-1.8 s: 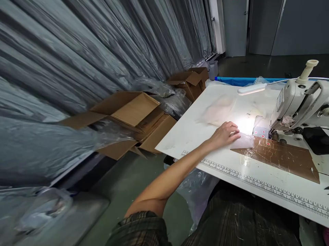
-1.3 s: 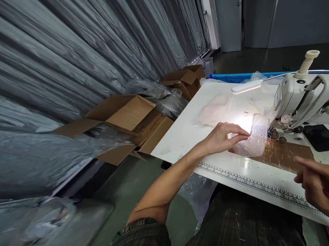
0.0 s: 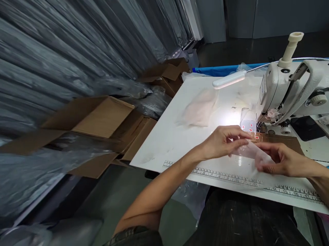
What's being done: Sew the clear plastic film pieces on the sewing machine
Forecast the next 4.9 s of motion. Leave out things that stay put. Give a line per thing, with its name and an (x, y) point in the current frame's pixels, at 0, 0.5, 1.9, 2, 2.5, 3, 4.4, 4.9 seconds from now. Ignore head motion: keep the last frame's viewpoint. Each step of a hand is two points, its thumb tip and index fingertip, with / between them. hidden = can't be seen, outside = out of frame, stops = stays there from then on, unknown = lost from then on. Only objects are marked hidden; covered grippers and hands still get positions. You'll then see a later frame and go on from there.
translucent pinkish film piece: (254, 153) (250, 145) (246, 135) (244, 137) (234, 144) (214, 122) (241, 148) (242, 147)
left hand: (247, 142)/(252, 140) (237, 168)/(240, 162) (244, 113)/(250, 114) (244, 116)/(248, 115) (202, 125)/(204, 108) (195, 104)/(200, 94) (243, 131)/(242, 133) (241, 134)/(239, 134)
right hand: (256, 165)/(244, 151) (262, 146)/(259, 144) (257, 140)/(257, 142) (258, 140)/(257, 142) (239, 149)/(233, 141) (203, 131)/(203, 126) (269, 150)/(262, 147) (272, 145)/(265, 143)

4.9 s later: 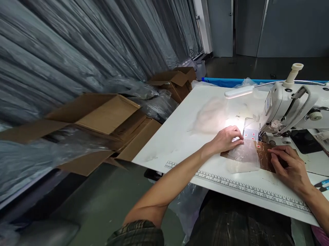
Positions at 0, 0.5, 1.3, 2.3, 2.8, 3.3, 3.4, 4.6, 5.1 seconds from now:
translucent pinkish film piece: (244, 154) (256, 179) (252, 149) (250, 151) (250, 152) (250, 151) (251, 151) (250, 153) (255, 155)
left hand: (244, 141)/(242, 142) (263, 172)/(268, 178) (243, 137)/(246, 139) (251, 140)/(249, 142) (251, 139)/(249, 141) (251, 139)/(250, 141) (251, 139)/(250, 141) (252, 147)/(252, 150) (252, 149)/(252, 146)
right hand: (273, 154)/(267, 151) (275, 159)/(263, 150) (271, 146)/(268, 146) (272, 191)/(273, 196) (275, 184)/(276, 191) (301, 238)/(291, 235) (281, 201)/(274, 196) (256, 154)/(255, 150) (259, 152)/(262, 160)

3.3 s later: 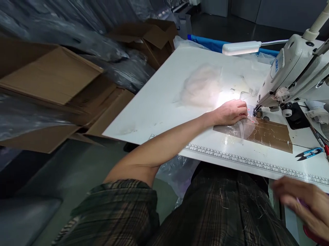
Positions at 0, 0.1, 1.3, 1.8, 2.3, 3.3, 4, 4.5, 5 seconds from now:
translucent pinkish film piece: (243, 127) (243, 127) (244, 128) (249, 129) (239, 120) (245, 124) stops
left hand: (246, 114)/(244, 117) (246, 115)/(244, 117) (246, 122)/(245, 125) (247, 124)/(247, 121) (249, 103)/(247, 97) (246, 122)/(242, 125) (244, 127)/(244, 130) (245, 126)/(245, 128) (246, 130)/(241, 130)
right hand: (285, 195)/(276, 193) (271, 168)/(265, 164) (251, 128)/(250, 124) (254, 126)/(255, 134) (252, 120)/(253, 122) (255, 135)/(247, 131) (258, 127)/(249, 122) (258, 128)/(248, 125) (259, 127)/(250, 122)

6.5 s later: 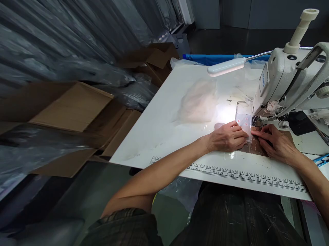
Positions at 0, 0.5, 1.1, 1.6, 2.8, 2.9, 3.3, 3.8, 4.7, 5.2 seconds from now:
left hand: (246, 141)/(241, 142) (246, 142)/(243, 143) (247, 140)/(245, 129) (245, 137)/(245, 130) (248, 132)/(250, 121) (248, 132)/(250, 122) (248, 132)/(250, 121) (248, 132)/(248, 124) (243, 143)/(247, 141) (244, 143)/(245, 141)
right hand: (260, 138)/(250, 132) (259, 143)/(248, 140) (258, 145)/(248, 141) (259, 144)/(248, 140) (258, 139)/(249, 134) stops

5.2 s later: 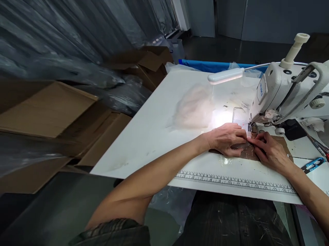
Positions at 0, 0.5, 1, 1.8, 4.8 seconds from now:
translucent pinkish film piece: (244, 137) (243, 134) (242, 132) (241, 130) hidden
left hand: (241, 149)/(242, 147) (241, 147)/(241, 142) (244, 144)/(243, 137) (245, 144)/(242, 130) (187, 112)/(189, 104)
right hand: (255, 146)/(246, 139) (253, 143)/(246, 135) (252, 142)/(247, 135) (264, 133)/(261, 137) unknown

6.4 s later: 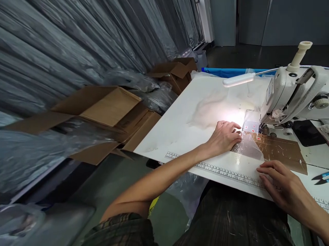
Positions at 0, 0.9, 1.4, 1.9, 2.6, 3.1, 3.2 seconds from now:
translucent pinkish film piece: (249, 146) (253, 148) (260, 148) (246, 138) (230, 129) (239, 138) (241, 140)
translucent pinkish film piece: hidden hidden hidden (277, 148) (262, 148) (227, 111) (229, 113)
left hand: (239, 138)/(238, 139) (243, 131)/(246, 130) (252, 152)/(255, 149) (256, 152)/(257, 150) (234, 130)/(226, 133) unknown
right hand: (264, 176)/(257, 172) (269, 144)/(267, 141) (263, 146)/(273, 152) (268, 141)/(276, 150) (267, 153)/(271, 164) (222, 103)/(223, 107) (230, 109)/(232, 110)

